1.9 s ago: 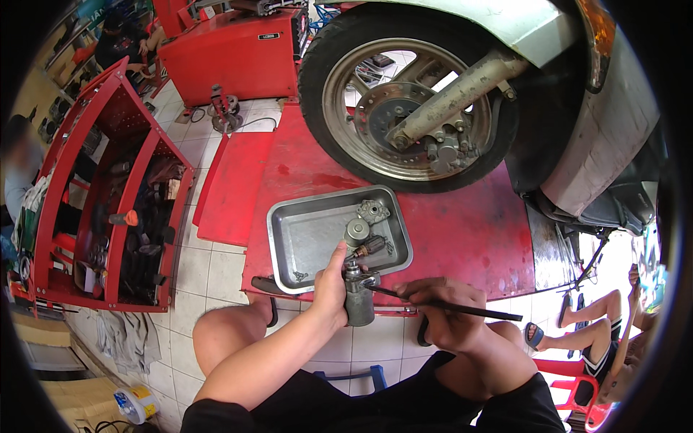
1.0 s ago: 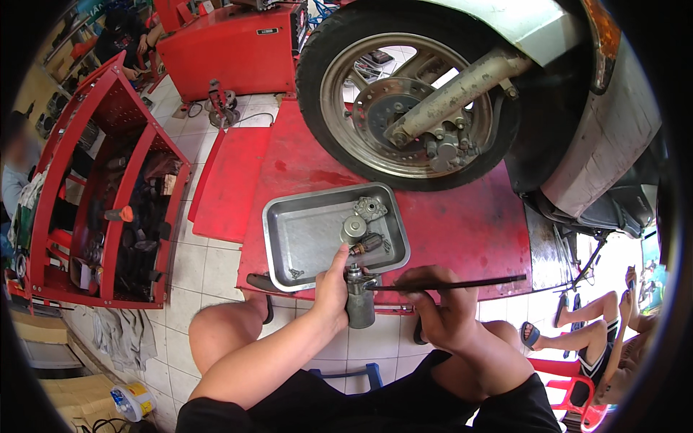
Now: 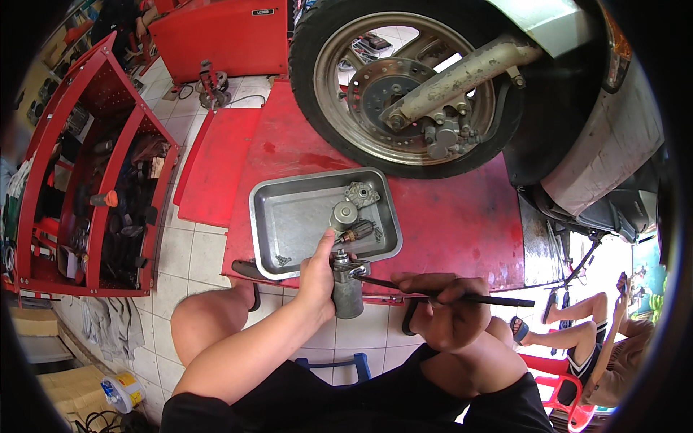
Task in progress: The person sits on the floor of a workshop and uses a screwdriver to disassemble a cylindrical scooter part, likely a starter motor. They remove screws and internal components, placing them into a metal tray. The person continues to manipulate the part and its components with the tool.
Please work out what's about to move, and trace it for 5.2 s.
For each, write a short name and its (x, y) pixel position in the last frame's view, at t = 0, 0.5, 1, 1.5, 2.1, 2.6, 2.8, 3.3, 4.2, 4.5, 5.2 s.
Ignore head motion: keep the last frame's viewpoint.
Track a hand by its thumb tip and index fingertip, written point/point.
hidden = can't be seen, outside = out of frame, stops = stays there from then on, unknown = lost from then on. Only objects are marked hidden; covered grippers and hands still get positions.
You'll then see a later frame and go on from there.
grey cylindrical starter motor: (346, 289) (346, 290) (346, 289) (347, 290) (346, 291) (345, 288) (335, 268) (275, 197) (279, 196) (280, 200) (321, 265)
long black screwdriver: (446, 296) (440, 301) (440, 302) (441, 293) (441, 307) (444, 305) (454, 281) (337, 261) hidden hidden (399, 241)
left hand: (329, 227)/(349, 252) (327, 227)/(349, 256) (327, 227)/(348, 253) (330, 229)/(350, 255) (327, 229)/(346, 256) (324, 221)/(347, 250) (302, 204)/(333, 232) (216, 155)/(252, 165) (218, 158)/(255, 164) (223, 157)/(260, 167) (291, 205)/(322, 230)
right hand: (430, 297)/(441, 289) (425, 301)/(434, 295) (423, 303)/(432, 297) (413, 294)/(422, 276) (420, 302)/(416, 298) (415, 295)/(419, 294) (431, 284)/(432, 273) (327, 269)/(332, 259) (302, 255)/(295, 246) (300, 253)/(299, 240) (363, 246)/(358, 240)

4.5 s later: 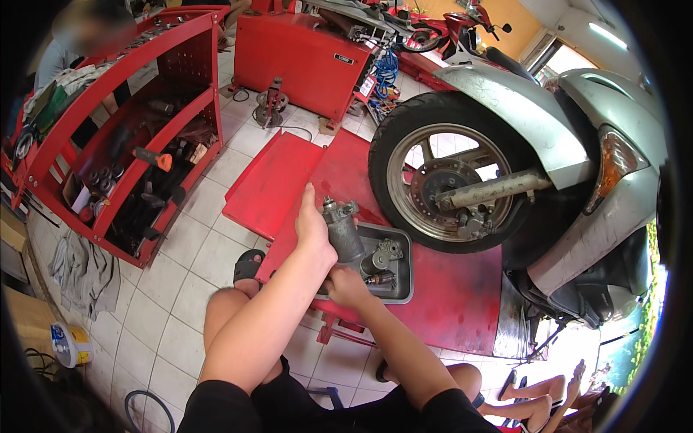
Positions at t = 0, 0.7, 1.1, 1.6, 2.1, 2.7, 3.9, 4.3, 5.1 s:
grey cylindrical starter motor: (343, 234) (354, 295) (354, 305) (358, 310) (363, 313) stops
long black screwdriver: hidden (419, 290) (410, 297) (404, 302) (405, 303) (404, 310) stops
left hand: (308, 182)/(335, 203) (346, 241)/(361, 268) (355, 254)/(362, 279) (360, 257)/(370, 280) (363, 260)/(376, 286) (370, 259)/(383, 286) (371, 260)/(378, 290) stops
right hand: (324, 283)/(324, 272) (394, 287)/(390, 282) (394, 299)/(395, 289) (395, 306)/(397, 295) (398, 306)/(400, 296) (397, 312)/(401, 300) (391, 317)/(402, 301) (395, 314)/(401, 304) (390, 319)/(401, 304)

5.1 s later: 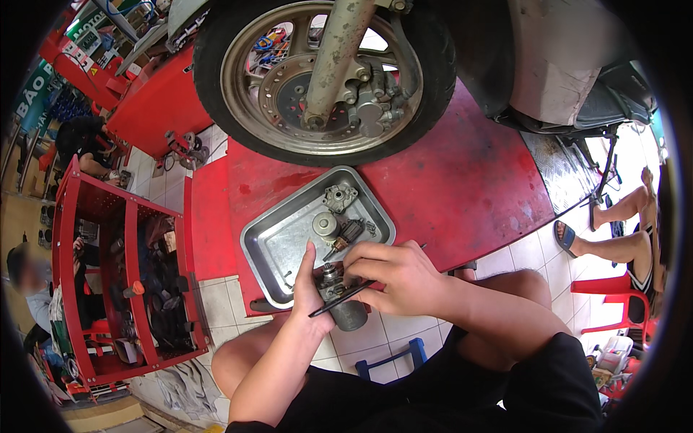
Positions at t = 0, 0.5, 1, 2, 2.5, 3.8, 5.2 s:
long black screwdriver: (366, 285) (366, 289) (369, 284) (371, 287) (398, 217) (403, 273) (401, 250)
left hand: (304, 241)/(348, 258) (306, 242)/(351, 256) (308, 242)/(351, 258) (308, 241)/(353, 258) (290, 243)/(331, 259) (290, 245)/(331, 259) (295, 249)/(335, 264)
right hand: (353, 301)/(353, 279) (352, 304)/(354, 280) (355, 300)/(356, 279) (359, 296)/(357, 277) (389, 233)/(384, 224) (367, 289)/(362, 268) (368, 271)/(360, 259)

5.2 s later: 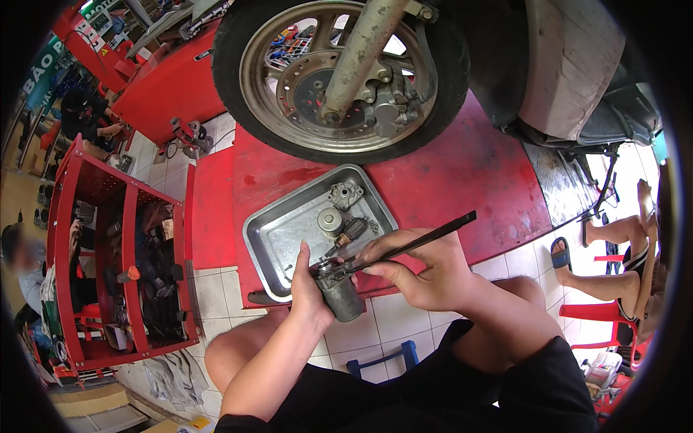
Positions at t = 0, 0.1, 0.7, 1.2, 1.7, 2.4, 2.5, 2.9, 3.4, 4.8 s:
grey cylindrical starter motor: (340, 293) (340, 293) (334, 290) (244, 246) (262, 220) (247, 202) (245, 197) (269, 227) (343, 261) (352, 268)
long black screwdriver: (409, 247) (413, 249) (417, 270) (369, 258) (344, 266) (323, 242) (342, 243) (388, 221) (372, 224) (382, 241)
left hand: (299, 242)/(338, 259) (299, 242)/(337, 259) (288, 239)/(329, 254) (195, 228)/(230, 218) (200, 216)/(237, 200) (210, 203)/(229, 188) (213, 199)/(233, 186) (237, 209)/(262, 196) (307, 232)/(336, 220) (335, 249)/(341, 227)
right hand: (376, 265)/(370, 253) (378, 265)/(369, 254) (377, 278)/(366, 271) (367, 266)/(370, 257) (335, 273)/(339, 260) (319, 250)/(325, 239) (334, 249)/(340, 238) (359, 239)/(362, 233) (349, 255)/(357, 240) (354, 265)/(356, 251)

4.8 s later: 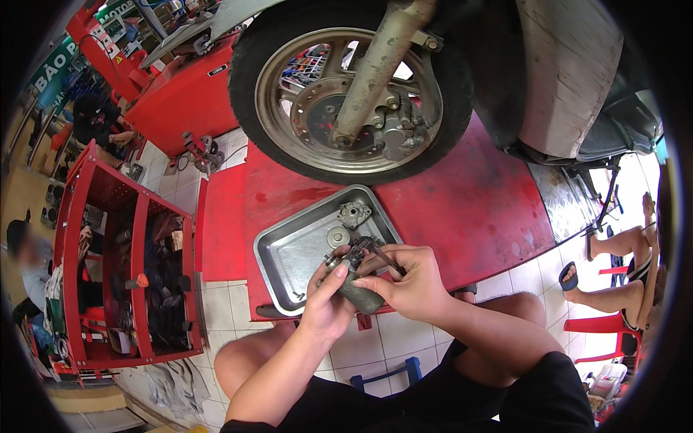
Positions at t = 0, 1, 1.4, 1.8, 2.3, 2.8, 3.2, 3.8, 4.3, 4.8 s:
grey cylindrical starter motor: (358, 285) (357, 287) (356, 287) (343, 286) (327, 279) (327, 277) (312, 274) (305, 271) stops
long black screwdriver: (388, 260) (373, 272) (369, 272) (338, 270) (367, 245) (410, 270) (361, 263) (350, 264) (347, 266) (344, 269)
left hand: (343, 267)/(349, 246) (334, 268)/(343, 247) (333, 268)/(343, 247) (316, 270)/(334, 254) (298, 259)/(318, 249) (303, 254)/(315, 247) (283, 252)/(299, 244) (272, 251)/(290, 241) stops
right hand: (361, 282)/(363, 269) (353, 284)/(364, 266) (352, 285)/(363, 267) (344, 286)/(353, 266) (363, 260)/(360, 252) (395, 259)/(380, 238) (381, 277)/(385, 253) (383, 274)/(391, 263) (378, 277)/(384, 266) (374, 281)/(378, 268)

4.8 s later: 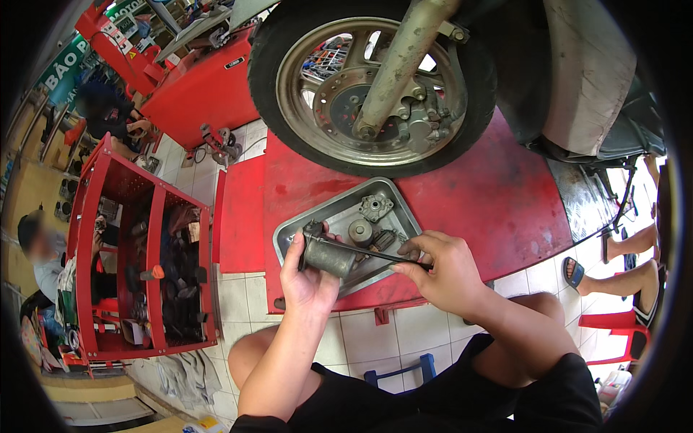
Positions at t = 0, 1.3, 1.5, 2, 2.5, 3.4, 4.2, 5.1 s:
grey cylindrical starter motor: (327, 253) (333, 258) (333, 258) (333, 258) (334, 257) (332, 258) (309, 273) (341, 337)
long black screwdriver: (372, 253) (373, 259) (373, 261) (373, 262) (373, 260) (369, 263) (327, 276) (366, 329)
left hand: (296, 233)/(314, 224) (302, 234)/(320, 225) (303, 234)/(321, 225) (303, 234)/(323, 226) (301, 234)/(322, 226) (300, 235)/(317, 226) (282, 257)/(295, 245) (298, 327)/(309, 306)
right hand: (403, 267)/(408, 253) (399, 270)/(397, 249) (399, 267)/(397, 248) (396, 276)/(398, 257) (397, 274)/(400, 257) (393, 277)/(394, 261) (335, 287)/(331, 267) (353, 349)/(382, 313)

